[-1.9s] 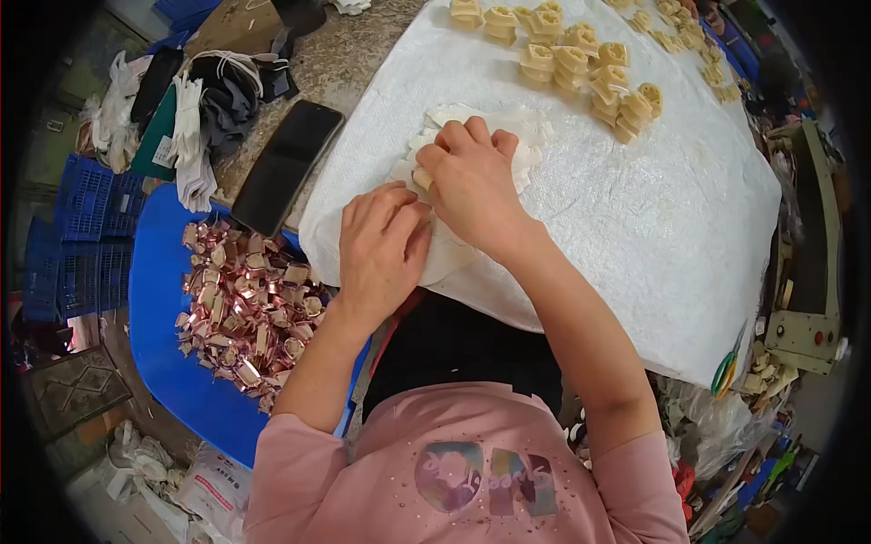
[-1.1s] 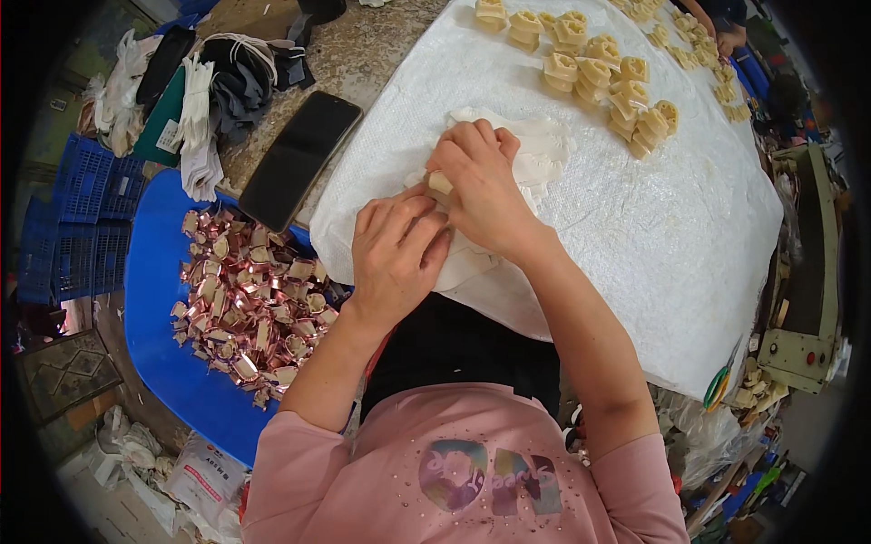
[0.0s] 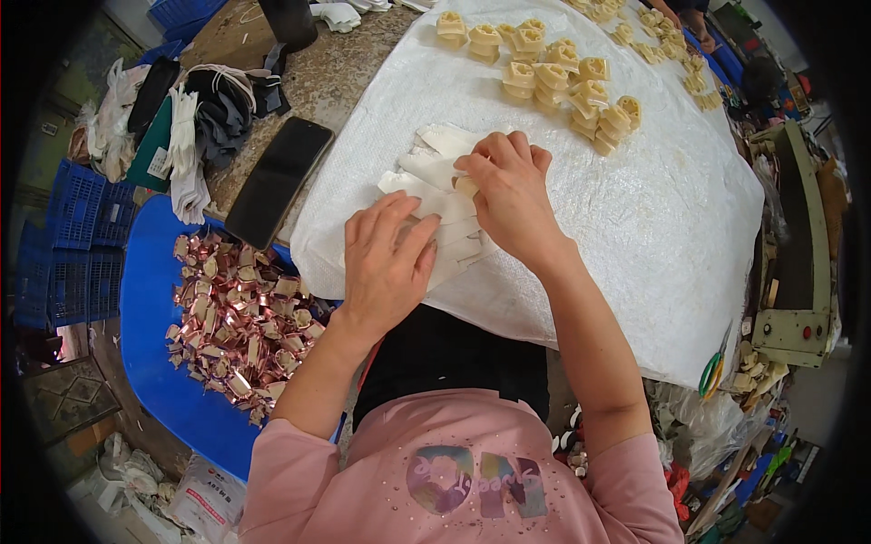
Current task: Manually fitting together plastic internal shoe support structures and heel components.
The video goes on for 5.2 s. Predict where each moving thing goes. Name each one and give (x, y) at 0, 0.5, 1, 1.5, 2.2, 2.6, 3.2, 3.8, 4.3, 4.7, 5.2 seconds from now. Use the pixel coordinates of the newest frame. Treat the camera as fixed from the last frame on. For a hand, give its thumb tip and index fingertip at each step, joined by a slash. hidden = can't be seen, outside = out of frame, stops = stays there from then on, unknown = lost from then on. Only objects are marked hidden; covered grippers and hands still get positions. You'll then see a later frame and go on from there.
white curved heel wrap strip: hidden hidden hidden hidden (471, 258) (494, 263) (488, 281) (480, 271) (491, 291) (487, 300) (486, 299)
fanned pile of white wrap strips: (435, 193) (426, 196) (415, 206) (420, 202) (441, 198) stops
stack of beige plastic heels: (621, 120) (621, 120) (621, 120) (621, 120) (621, 120) (621, 120) (652, 119) (570, 225) stops
stack of beige plastic heels: (588, 107) (588, 107) (588, 107) (588, 107) (588, 107) (588, 107) (588, 107) (588, 107) (577, 109) (633, 147) (609, 225)
left hand: (421, 248)/(437, 221) (429, 279)/(441, 265) (435, 298)/(449, 283) (431, 264)/(443, 245) (472, 295)/(485, 300) (495, 270)/(514, 254) (499, 277)/(511, 272) (485, 278)/(501, 252) (496, 289)/(507, 268) (485, 300)/(493, 278) (485, 308)/(490, 284)
right hand: (484, 186)/(464, 169) (479, 208)/(465, 203) (456, 219)/(450, 212) (465, 204)/(464, 198) (511, 296)/(517, 279) (605, 155)/(647, 111) (636, 123)/(663, 108) (573, 244)/(612, 169) (573, 131)/(583, 87) (624, 149)/(634, 120) (617, 237)/(617, 151)

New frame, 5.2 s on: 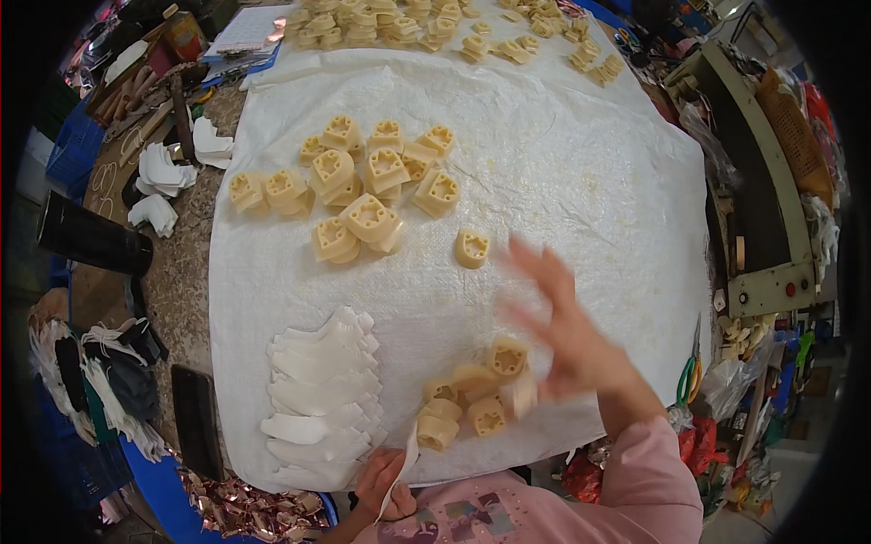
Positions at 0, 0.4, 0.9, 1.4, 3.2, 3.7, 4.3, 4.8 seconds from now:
stack of beige plastic heels: (431, 148) (422, 162) (496, 152) (453, 368) stops
stack of beige plastic heels: (385, 171) (385, 171) (385, 171) (385, 171) (396, 164) (489, 159) (488, 349) hidden
right hand: (504, 403)/(480, 308) (430, 193)/(408, 133) (500, 157)/(501, 112) (472, 440)/(423, 400) (407, 194)/(383, 145) (464, 170)/(460, 133) (520, 376)/(461, 326) (390, 243)/(350, 168)

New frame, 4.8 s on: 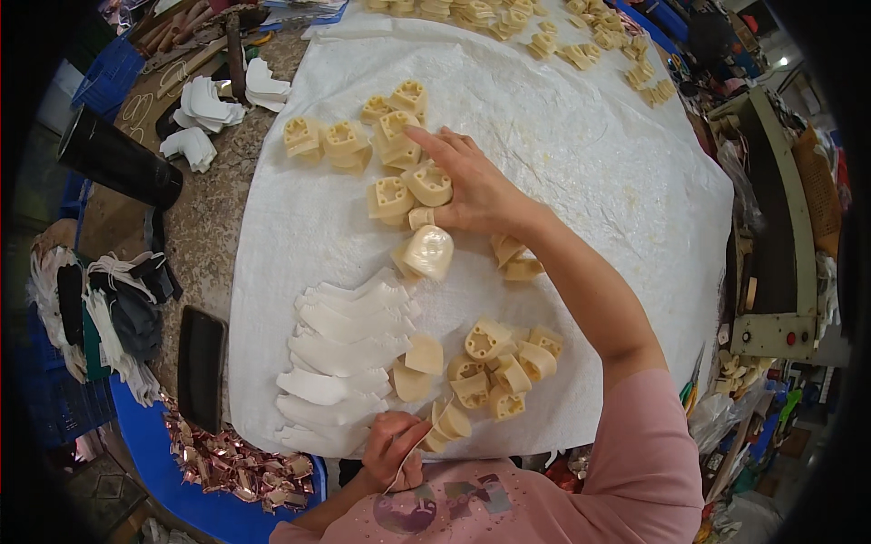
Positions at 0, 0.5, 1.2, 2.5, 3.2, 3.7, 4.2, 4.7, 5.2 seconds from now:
white curved heel wrap strip: (408, 456) (416, 446) (414, 439) (435, 451) (433, 439) (427, 443) (416, 431) stops
stack of beige plastic heels: (429, 184) (495, 177) (437, 341) hidden hidden hidden hidden hidden hidden
stack of beige plastic heels: (408, 98) (408, 98) (408, 98) (404, 99) (391, 85) (521, 217) (491, 306) hidden hidden
stack of beige plastic heels: (389, 200) (389, 200) (389, 200) (389, 200) (389, 200) (389, 200) (389, 200) (389, 200) (403, 212)
left hand: (417, 446)/(425, 422) (416, 443)/(424, 421) (418, 439)/(425, 418) (429, 444)/(443, 431) (427, 434)/(437, 421) (426, 439)/(436, 422) (417, 435)/(424, 410) stops
right hand: (435, 214)/(409, 132) (500, 178)/(496, 149) (457, 427)/(417, 354) (399, 121)/(382, 81) (391, 104)/(385, 69) (523, 229)/(496, 195) (503, 329)/(480, 275) (450, 268)/(395, 202) (420, 240)/(385, 196)

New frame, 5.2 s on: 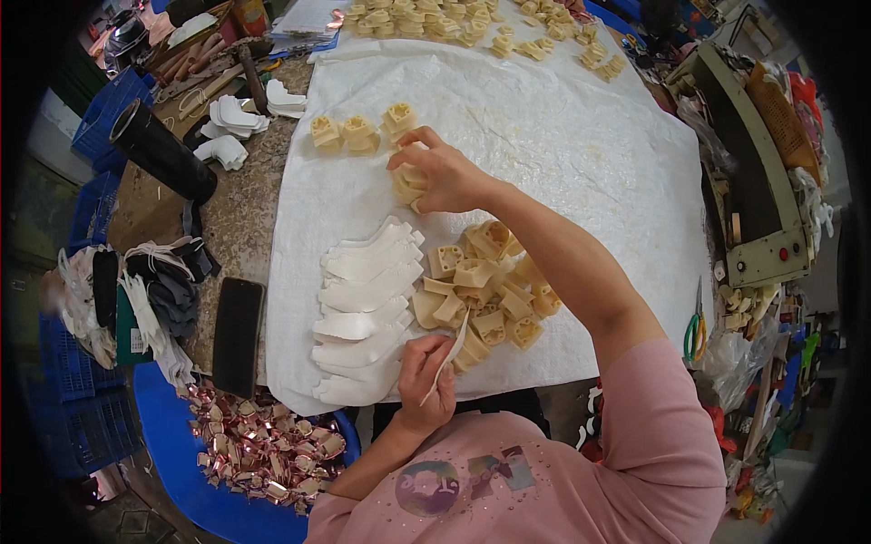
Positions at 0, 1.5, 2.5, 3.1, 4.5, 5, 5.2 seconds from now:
white curved heel wrap strip: (448, 358) (444, 356) (443, 353) (463, 365) (473, 366) (475, 362) (475, 348)
stack of beige plastic heels: (399, 121) (399, 121) (520, 241) hidden hidden hidden hidden
stack of beige plastic heels: (325, 133) (325, 133) (325, 133) (325, 133) (329, 137) (429, 91) (516, 191)
left hand: (450, 361)/(452, 340) (444, 363)/(452, 336) (444, 360)/(451, 335) (459, 370)/(466, 344) (460, 369)/(471, 345) (468, 365)/(468, 341) (468, 363)/(469, 339)
right hand: (426, 204)/(393, 172) (431, 165)/(410, 110) (533, 260)/(510, 214) (377, 169)/(345, 128) (344, 151)/(312, 121) (423, 110)/(418, 63) (527, 209)/(499, 159)

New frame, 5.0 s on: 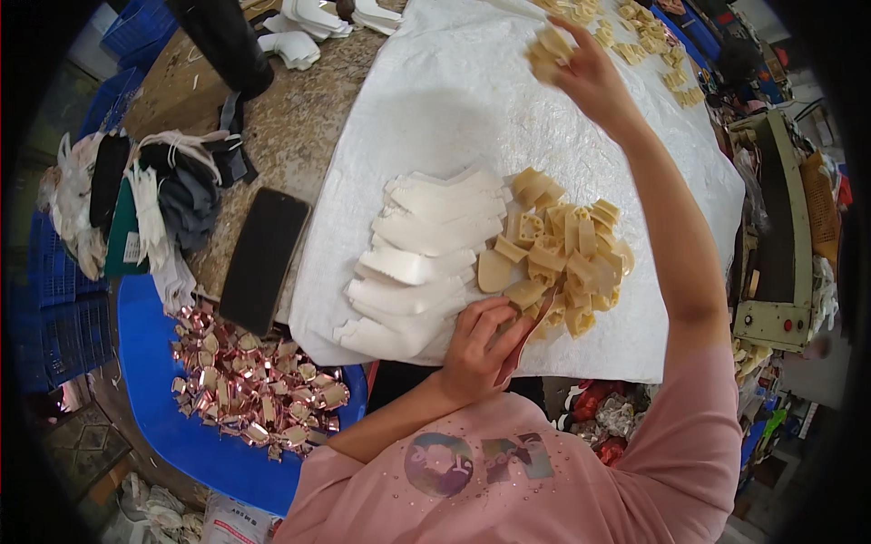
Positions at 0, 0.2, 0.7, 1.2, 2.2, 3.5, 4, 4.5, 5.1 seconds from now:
white curved heel wrap strip: (525, 339) (530, 324) (478, 338) (508, 328) (395, 268) (506, 330) (504, 339) (511, 358) (516, 385)
fanned pile of white wrap strips: (422, 258) (422, 258) (422, 258) (422, 258) (409, 245) (403, 268) stops
stack of beige plastic heels: (548, 54) (612, 183) (598, 203) hidden hidden hidden hidden hidden hidden
single beige plastic heel: hidden hidden hidden hidden hidden (599, 324) (565, 339) (571, 399) (544, 402)
left hand: (513, 339)/(526, 316) (516, 337)/(529, 314) (479, 352)/(484, 317) (508, 338)/(520, 303) (405, 272)/(402, 247) (506, 340)/(516, 322) (499, 342)/(509, 319) (501, 361)/(523, 344) (519, 391)/(537, 364)
right hand: (535, 70)/(541, 24) (612, 202)/(604, 147) (612, 233)/(616, 182) (565, 328)/(587, 311) (497, 299)/(493, 289) (586, 340)/(605, 317) (576, 344)/(579, 335) (565, 396)/(593, 392) (547, 395)/(573, 406)

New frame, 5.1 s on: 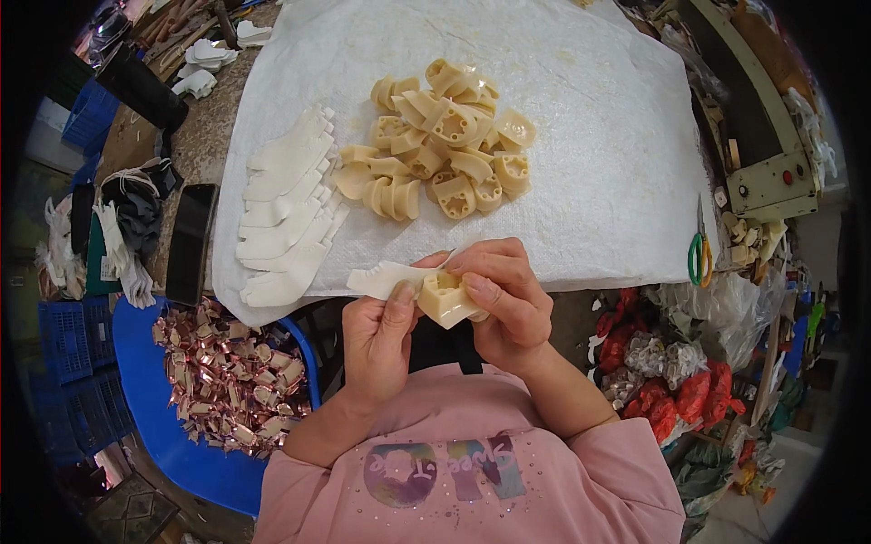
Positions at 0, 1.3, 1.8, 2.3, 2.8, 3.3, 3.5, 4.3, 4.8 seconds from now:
white curved heel wrap strip: (395, 279) (437, 274) (441, 292) (424, 278) (469, 290) (458, 270) (469, 294) (452, 274) (463, 285)
single beige plastic heel: (445, 298) (445, 279) (449, 301) (416, 275) (457, 313) (453, 281) (459, 300) (457, 291) (468, 301)
left hand: (401, 286)/(431, 259) (429, 297)/(432, 270) (448, 294)/(437, 289) (411, 291)/(411, 290) (447, 328)/(449, 323) (440, 292)/(444, 291) (442, 303)/(436, 314) (443, 286)/(437, 272) (456, 297)/(448, 282)
right hand: (457, 294)/(463, 282) (467, 294)/(461, 291) (469, 308)/(454, 301) (446, 326)/(451, 296) (505, 288)/(481, 279) (483, 284)/(461, 264) (481, 297)/(463, 253) (477, 278)/(461, 256) (459, 289)/(464, 275)

